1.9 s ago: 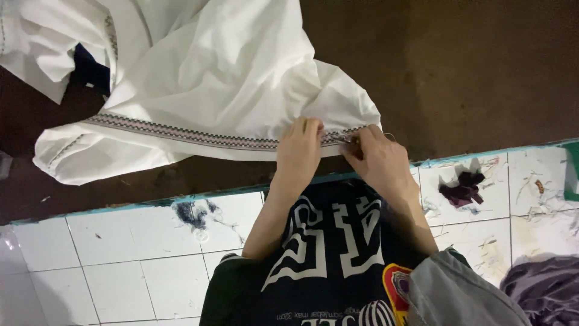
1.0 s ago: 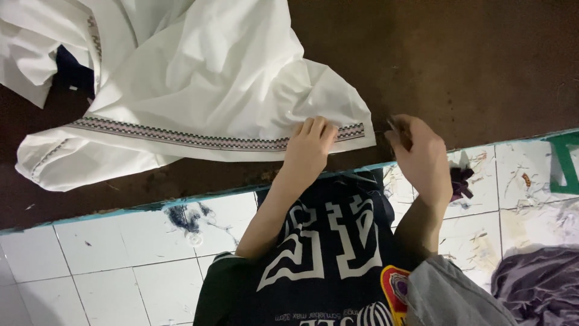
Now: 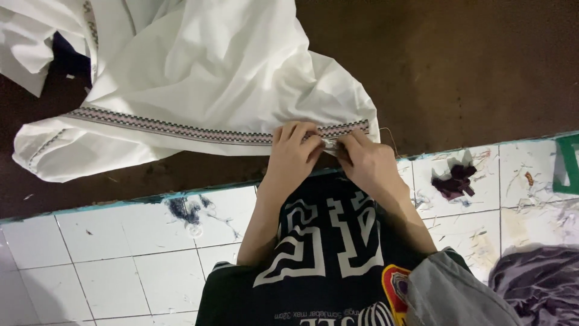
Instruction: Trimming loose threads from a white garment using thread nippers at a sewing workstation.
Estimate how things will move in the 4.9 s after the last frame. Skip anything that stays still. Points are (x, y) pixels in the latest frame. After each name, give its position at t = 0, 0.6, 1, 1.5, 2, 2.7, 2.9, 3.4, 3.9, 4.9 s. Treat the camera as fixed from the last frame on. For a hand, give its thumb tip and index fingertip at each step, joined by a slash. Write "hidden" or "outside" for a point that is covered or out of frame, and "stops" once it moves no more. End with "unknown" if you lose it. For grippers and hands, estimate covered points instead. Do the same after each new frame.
white garment with patterned trim: (194, 77) (193, 76) (194, 75) (194, 76) (194, 76) (200, 70) (199, 70) (204, 68) (209, 64) (207, 64)
thread nippers: hidden hidden (354, 140) (352, 131) (353, 128) (385, 92) (384, 99) hidden hidden (448, 137)
left hand: (321, 148)/(318, 144) (314, 123)/(321, 125) (315, 128)/(326, 122) (314, 130)/(316, 127) (347, 172)/(348, 173) (338, 121)/(344, 103) (343, 118)/(344, 101) (362, 145)/(351, 144) (357, 149)/(357, 147) (356, 156)/(355, 141)
right hand: (342, 153)/(340, 142) (415, 147)/(408, 144) (331, 141)/(339, 138) (336, 130)/(340, 150) (333, 131)/(344, 141) (372, 99)/(387, 85) (370, 103)/(376, 98) (379, 141)/(386, 111) (386, 140)/(389, 142) (428, 132)/(420, 135)

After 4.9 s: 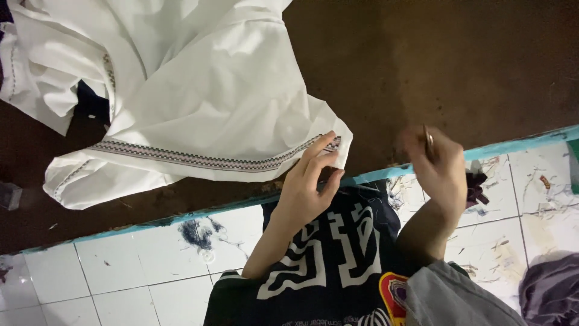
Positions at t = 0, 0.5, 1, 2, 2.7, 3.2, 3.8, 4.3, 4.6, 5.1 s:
white garment with patterned trim: (204, 100) (197, 114) (193, 145) (206, 131) (206, 85) (208, 90) (212, 84) (202, 85) (198, 93) (219, 110)
thread nippers: (429, 145) (373, 175) (372, 171) (350, 183) (395, 142) (419, 145) (394, 178) (390, 178) (384, 152) (484, 130)
left hand: (341, 168)/(338, 154) (331, 179)/(339, 174) (318, 188)/(324, 186) (331, 178)/(332, 176) (232, 141)/(217, 123) (348, 142)/(348, 138) (337, 128)/(338, 132) (336, 134)/(336, 134) (348, 153)/(346, 150) (279, 154)/(276, 150)
right hand: (410, 141)/(404, 145) (346, 172)/(341, 169) (350, 171)/(344, 172) (341, 189)/(347, 177) (375, 136)/(373, 133) (403, 123)/(402, 126) (385, 187)/(369, 161) (393, 178)/(386, 149) (359, 149)/(359, 143) (476, 107)/(499, 89)

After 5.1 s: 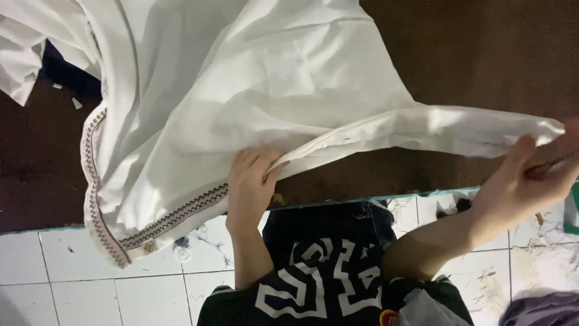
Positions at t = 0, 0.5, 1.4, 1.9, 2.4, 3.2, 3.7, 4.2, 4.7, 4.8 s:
white garment with patterned trim: (222, 100) (215, 104) (223, 107) (225, 103) (224, 98) (227, 89) (232, 84) (219, 78) (221, 82) (225, 83)
thread nippers: (543, 169) (392, 142) (440, 197) hidden hidden (447, 185) (393, 153) (403, 169) (411, 163) (411, 167)
left hand: (286, 162)/(283, 156) (283, 161)/(285, 152) (267, 148)/(263, 150) (267, 153)/(263, 149) (268, 151)/(263, 147) (262, 151)/(258, 148) (340, 169)/(326, 126) (330, 68)/(324, 69) (374, 140)/(386, 134) (378, 140)/(380, 138)
right hand: (534, 140)/(575, 123) (364, 129)/(369, 125) (409, 190)/(410, 189) unknown

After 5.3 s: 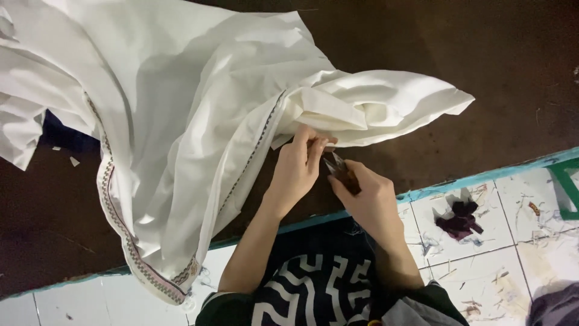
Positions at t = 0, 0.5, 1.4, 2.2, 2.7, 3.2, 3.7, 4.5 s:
thread nippers: (341, 171) (361, 168) (349, 155) (375, 161) (338, 162) (437, 164) (413, 181) (540, 225)
left hand: (326, 137)/(321, 142) (312, 136)/(311, 141) (329, 154)/(330, 154) (332, 140)/(336, 140) (333, 141)/(332, 142) (367, 179)/(368, 186) (383, 227)/(390, 208) (274, 205)/(274, 199)
right hand: (330, 178)/(342, 164) (345, 169)/(357, 155) (343, 155)/(346, 146) (357, 163)/(372, 150) (334, 170)/(346, 161) (417, 177)/(429, 161) (416, 182)/(416, 176) (527, 229)/(535, 223)

